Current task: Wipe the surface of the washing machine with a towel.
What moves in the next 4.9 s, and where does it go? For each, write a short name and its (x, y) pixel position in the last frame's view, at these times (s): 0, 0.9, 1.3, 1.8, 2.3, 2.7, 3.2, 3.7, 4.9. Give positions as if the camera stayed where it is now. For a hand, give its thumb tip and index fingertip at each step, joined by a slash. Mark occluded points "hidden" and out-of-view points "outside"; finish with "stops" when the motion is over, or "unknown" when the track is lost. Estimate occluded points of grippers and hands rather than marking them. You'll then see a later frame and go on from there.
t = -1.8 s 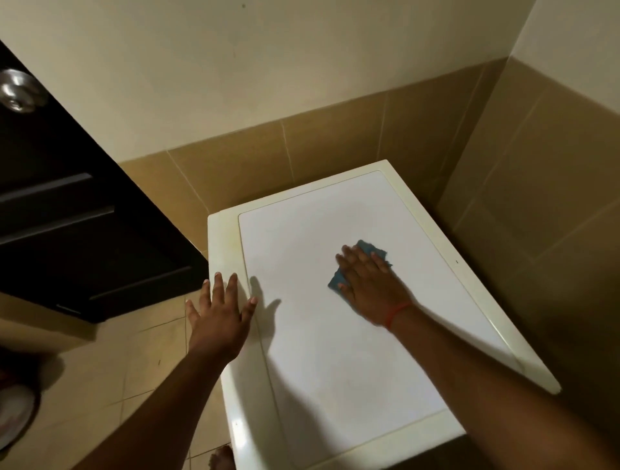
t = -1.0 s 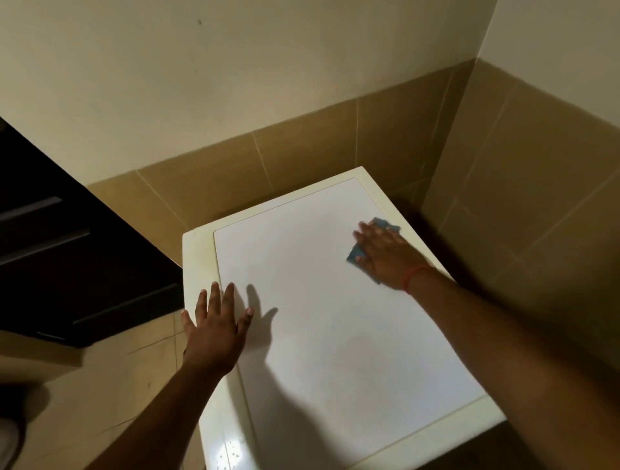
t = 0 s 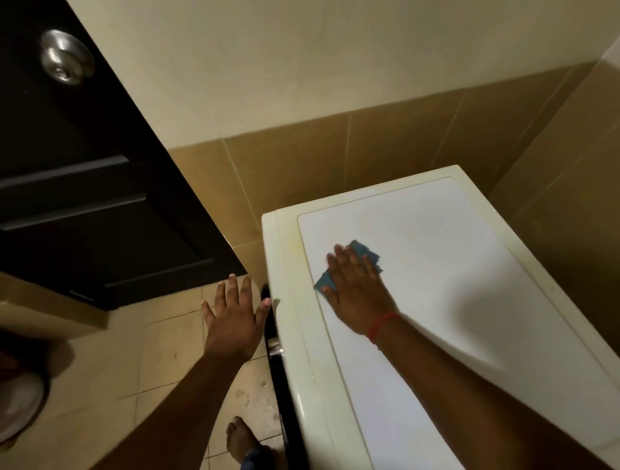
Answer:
small blue towel: (348, 266) (285, 250) (345, 234) (386, 234) (434, 224) (471, 213) (459, 183) (444, 174) (327, 201)
left hand: (264, 298)/(244, 274) (224, 305)/(209, 281) (228, 293)/(212, 269) (281, 265)/(266, 239) (343, 241)/(328, 213) (372, 238)/(357, 211) (353, 223)/(339, 199) (336, 216)/(322, 192) (277, 227)/(264, 202)
right hand: (331, 283)/(337, 256) (268, 265)/(274, 240) (326, 239)/(338, 220) (364, 237)/(377, 219) (417, 229)/(424, 213) (448, 213)/(461, 199) (439, 185)/(450, 169) (442, 173)/(458, 169) (306, 206)/(317, 195)

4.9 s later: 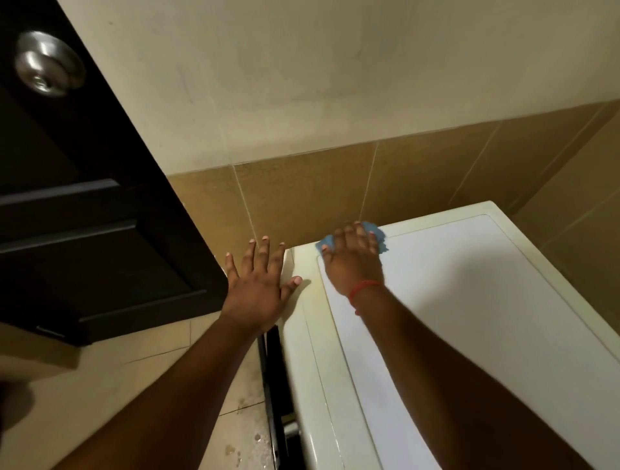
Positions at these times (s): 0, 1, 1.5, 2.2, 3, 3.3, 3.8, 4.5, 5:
small blue towel: (353, 240) (352, 286) (385, 323) (424, 296) (308, 291) (314, 303) (361, 452) (332, 299) (358, 442)
left hand: (298, 274)/(280, 241) (275, 307)/(256, 269) (329, 320)/(298, 278) (367, 325)/(332, 280) (259, 256)/(250, 230) (288, 265)/(282, 233) (330, 317)/(323, 272) (375, 266)/(385, 241) (400, 371)/(420, 333)
right hand: (328, 246)/(339, 232) (326, 296)/(335, 268) (370, 338)/(365, 305) (401, 312)/(405, 283) (271, 313)/(285, 279) (274, 322)/(293, 287) outside/(331, 424) (268, 289)/(300, 269) (306, 417)/(355, 395)

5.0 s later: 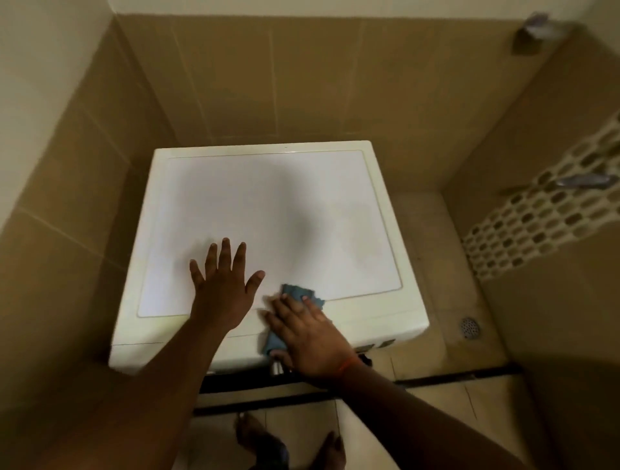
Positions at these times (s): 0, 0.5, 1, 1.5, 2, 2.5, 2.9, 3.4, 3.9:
small blue towel: (294, 312) (409, 305) (331, 275) (208, 277) (288, 250) (370, 247) (355, 284) (341, 316) (133, 341)
left hand: (260, 269)/(241, 246) (303, 303)/(279, 269) (232, 281)/(216, 251) (166, 240)/(153, 221) (190, 234)/(182, 215) (221, 245)/(209, 222) (220, 289)/(197, 261) (153, 375)/(129, 339) outside/(61, 429)
right hand: (273, 348)/(268, 307) (411, 300)/(422, 278) (305, 277)/(318, 259) (171, 296)/(187, 264) (265, 254)/(285, 235) (348, 244)/(366, 228) (361, 277)/(352, 269) (333, 318)/(330, 306) (131, 353)/(130, 326)

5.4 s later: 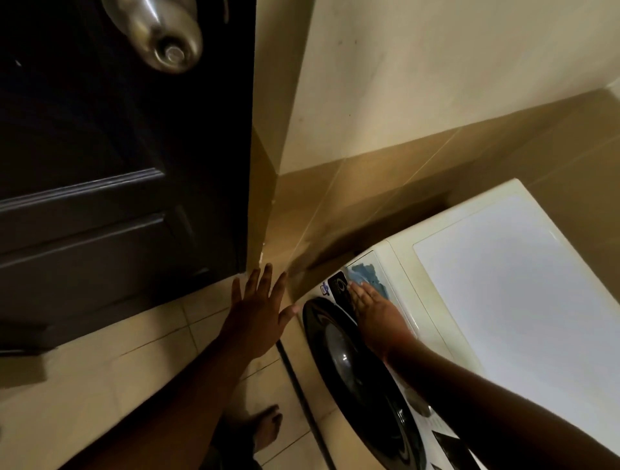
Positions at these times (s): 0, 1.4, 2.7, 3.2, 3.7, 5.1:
small blue towel: (366, 281) (369, 255) (377, 303) (386, 325) (361, 280) (372, 317)
left hand: (298, 303)/(285, 270) (322, 303)/(303, 268) (297, 341)/(274, 310) (288, 340)/(262, 308) (282, 334)/(261, 301) (304, 347)/(282, 314)
right hand: (360, 315)/(349, 287) (358, 290)/(347, 260) (378, 352)/(364, 313) (374, 364)/(359, 327) (342, 307)/(326, 282) (379, 356)/(367, 347)

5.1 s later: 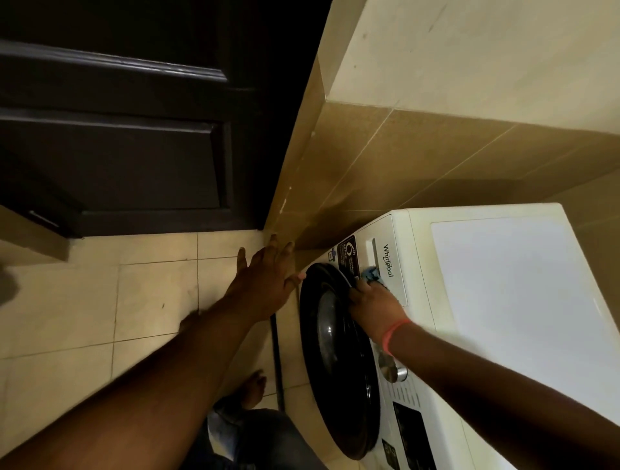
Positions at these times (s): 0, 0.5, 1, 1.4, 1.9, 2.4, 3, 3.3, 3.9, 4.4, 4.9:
small blue towel: (371, 278) (426, 290) (434, 299) (436, 350) (453, 430) (446, 369) (372, 342) (382, 328) (406, 408) (446, 391) (395, 405)
left hand: (301, 272)/(290, 242) (343, 262)/(336, 225) (412, 253)/(416, 219) (410, 242)/(426, 224) (442, 320)/(469, 300) (480, 352)/(508, 333) (461, 315)/(487, 312) (463, 314)/(488, 312) (480, 313)/(500, 306) (477, 333)/(501, 328) (473, 342)/(494, 342)
right hand: (366, 314)/(357, 304) (399, 315)/(388, 304) (383, 295)/(390, 282) (402, 346)/(419, 327) (420, 424)/(435, 401) (415, 322)/(450, 321) (367, 321)/(381, 328) (378, 334)/(385, 339) (412, 426)/(408, 419) (448, 400)/(451, 407) (390, 408)/(397, 411)

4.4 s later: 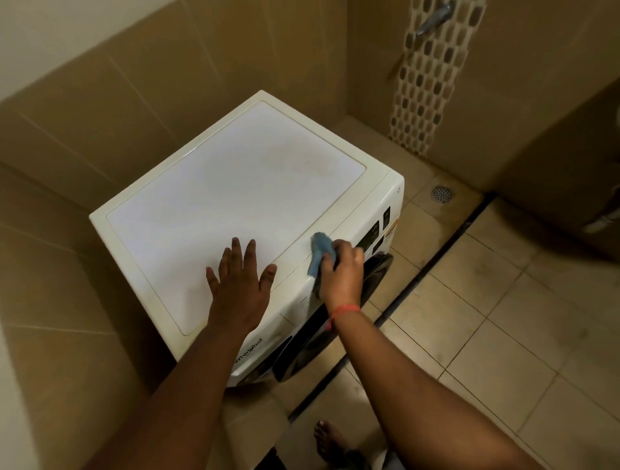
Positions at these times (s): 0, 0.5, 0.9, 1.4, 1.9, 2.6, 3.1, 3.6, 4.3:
small blue towel: (322, 254) (350, 272) (368, 252) (378, 222) (397, 184) (381, 217) (368, 236) (327, 273) (279, 334)
left hand: (270, 267)/(249, 241) (279, 266)/(264, 240) (304, 245)/(287, 220) (342, 195)/(322, 177) (354, 182)/(332, 169) (336, 220)/(317, 199) (290, 262)/(272, 236) (278, 271)/(260, 244) (253, 288)/(234, 262)
right hand: (327, 252)/(329, 245) (355, 275)/(353, 267) (370, 253)/(367, 244) (376, 224)/(378, 215) (403, 181)/(403, 177) (375, 223)/(387, 207) (365, 243)/(373, 228) (311, 281)/(311, 270) (283, 336)/(281, 326)

